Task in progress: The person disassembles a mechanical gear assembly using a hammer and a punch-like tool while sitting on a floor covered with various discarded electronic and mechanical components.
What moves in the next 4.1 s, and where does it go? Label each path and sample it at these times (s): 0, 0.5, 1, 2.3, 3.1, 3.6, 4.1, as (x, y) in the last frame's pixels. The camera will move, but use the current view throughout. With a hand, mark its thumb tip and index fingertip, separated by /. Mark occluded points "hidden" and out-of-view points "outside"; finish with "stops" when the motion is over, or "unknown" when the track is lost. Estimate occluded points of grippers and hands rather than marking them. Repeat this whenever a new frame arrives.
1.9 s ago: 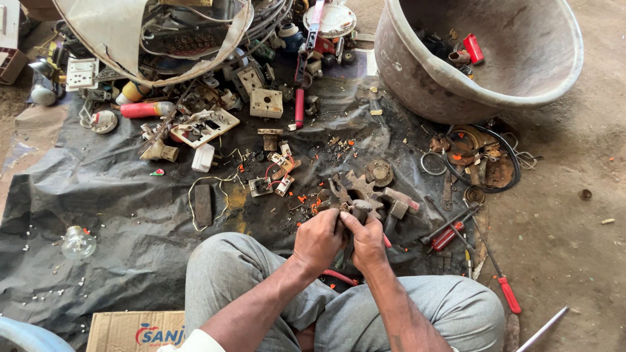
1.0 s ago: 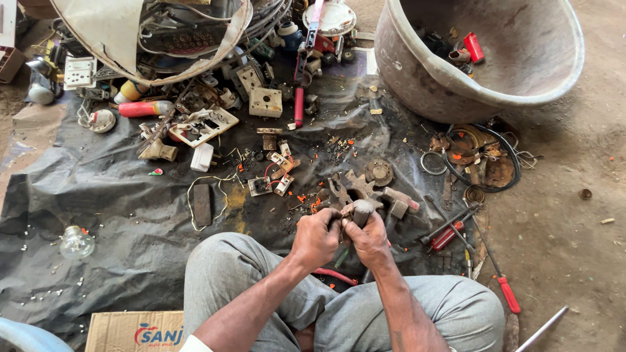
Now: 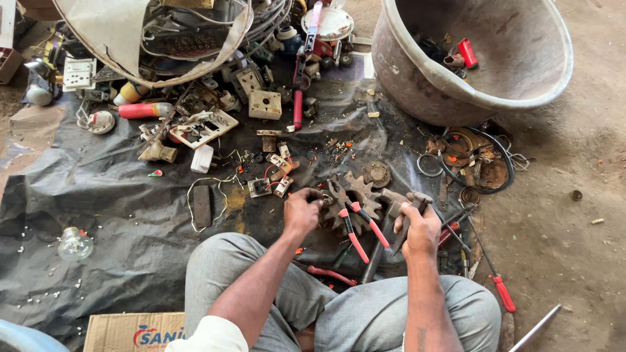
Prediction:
metal-handled hammer: (386, 226) (386, 226) (386, 226) (386, 226) (386, 226) (393, 220) (349, 204)
pliers with pink and black handles: (352, 213) (352, 213) (352, 213) (383, 211) (428, 208) stops
thick steel punch: (409, 218) (402, 205) (419, 199) (410, 240) stops
left hand: (320, 200)/(320, 194) (316, 201)/(309, 192) (319, 202)/(314, 197) (323, 203)/(320, 199) (324, 204)/(322, 201) (326, 203)/(323, 201) (326, 209)/(308, 200)
right hand: (406, 204)/(410, 196) (403, 201)/(404, 191) (407, 202)/(429, 188) (374, 222)/(391, 204) (414, 218)/(441, 210) (387, 213)/(383, 220) (367, 232)/(375, 206)

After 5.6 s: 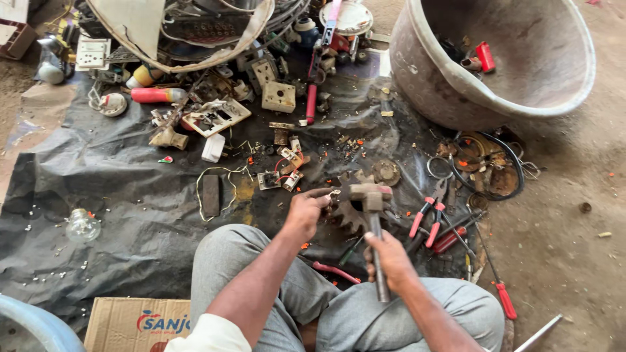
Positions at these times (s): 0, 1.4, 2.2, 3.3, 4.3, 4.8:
metal-handled hammer: (375, 221) (363, 219) (360, 223) (357, 207) (378, 218) (364, 215)
small metal fitting: (333, 195) (349, 208) (327, 194) stops
left hand: (330, 197)/(333, 189) (345, 209)/(345, 206) (328, 197)/(324, 195) (336, 204)/(329, 205) stops
right hand: (368, 234)/(368, 238) (365, 217)/(368, 204) (356, 224)/(356, 223) (358, 227)/(372, 205) (370, 228)/(367, 224) (359, 230)/(361, 215)

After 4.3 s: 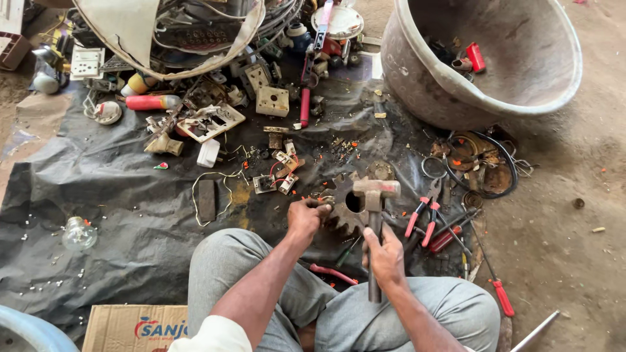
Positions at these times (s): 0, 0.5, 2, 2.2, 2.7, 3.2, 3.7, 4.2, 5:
metal-handled hammer: (374, 219) (360, 217) (360, 214) (363, 198) (360, 211) (357, 244) (355, 249) stops
small metal fitting: (325, 200) (325, 199) (323, 203) (325, 201) (325, 200) (331, 201) (359, 211) (332, 200) (333, 197)
small metal ring: hidden hidden hidden hidden hidden hidden (361, 199) (390, 179) (402, 176)
left hand: (328, 207)/(323, 208) (329, 205)/(321, 206) (328, 208)/(323, 210) (329, 204)/(322, 206) (327, 206)/(322, 207) (335, 203)/(334, 199) (349, 220)/(355, 213) (335, 200)/(334, 198) (338, 196)/(339, 197)
right hand: (367, 230)/(364, 226) (355, 232)/(357, 217) (356, 231)/(363, 209) (362, 218)/(375, 197) (360, 224)/(361, 218) (368, 240)/(379, 227) (370, 195)/(365, 191) (387, 174)/(389, 164) (398, 170)/(399, 165)

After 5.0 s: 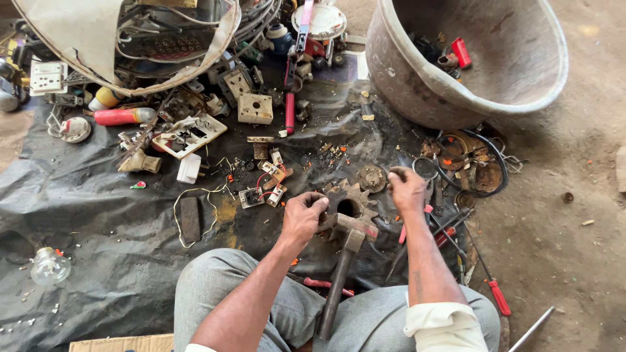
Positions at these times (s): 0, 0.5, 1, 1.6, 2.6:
small metal fitting: (322, 200) (319, 198) (319, 199) (335, 199) (335, 205)
small metal ring: (391, 175) (374, 186) (391, 176) hidden hidden
left hand: (327, 200)/(328, 201) (322, 198)/(325, 200) (321, 198)/(325, 198) (333, 200)/(339, 199) (341, 210)/(338, 199)
right hand: (387, 169)/(387, 164) (368, 181)/(369, 172) (390, 167)/(388, 163) (375, 190)/(372, 180) (380, 182)/(380, 174)

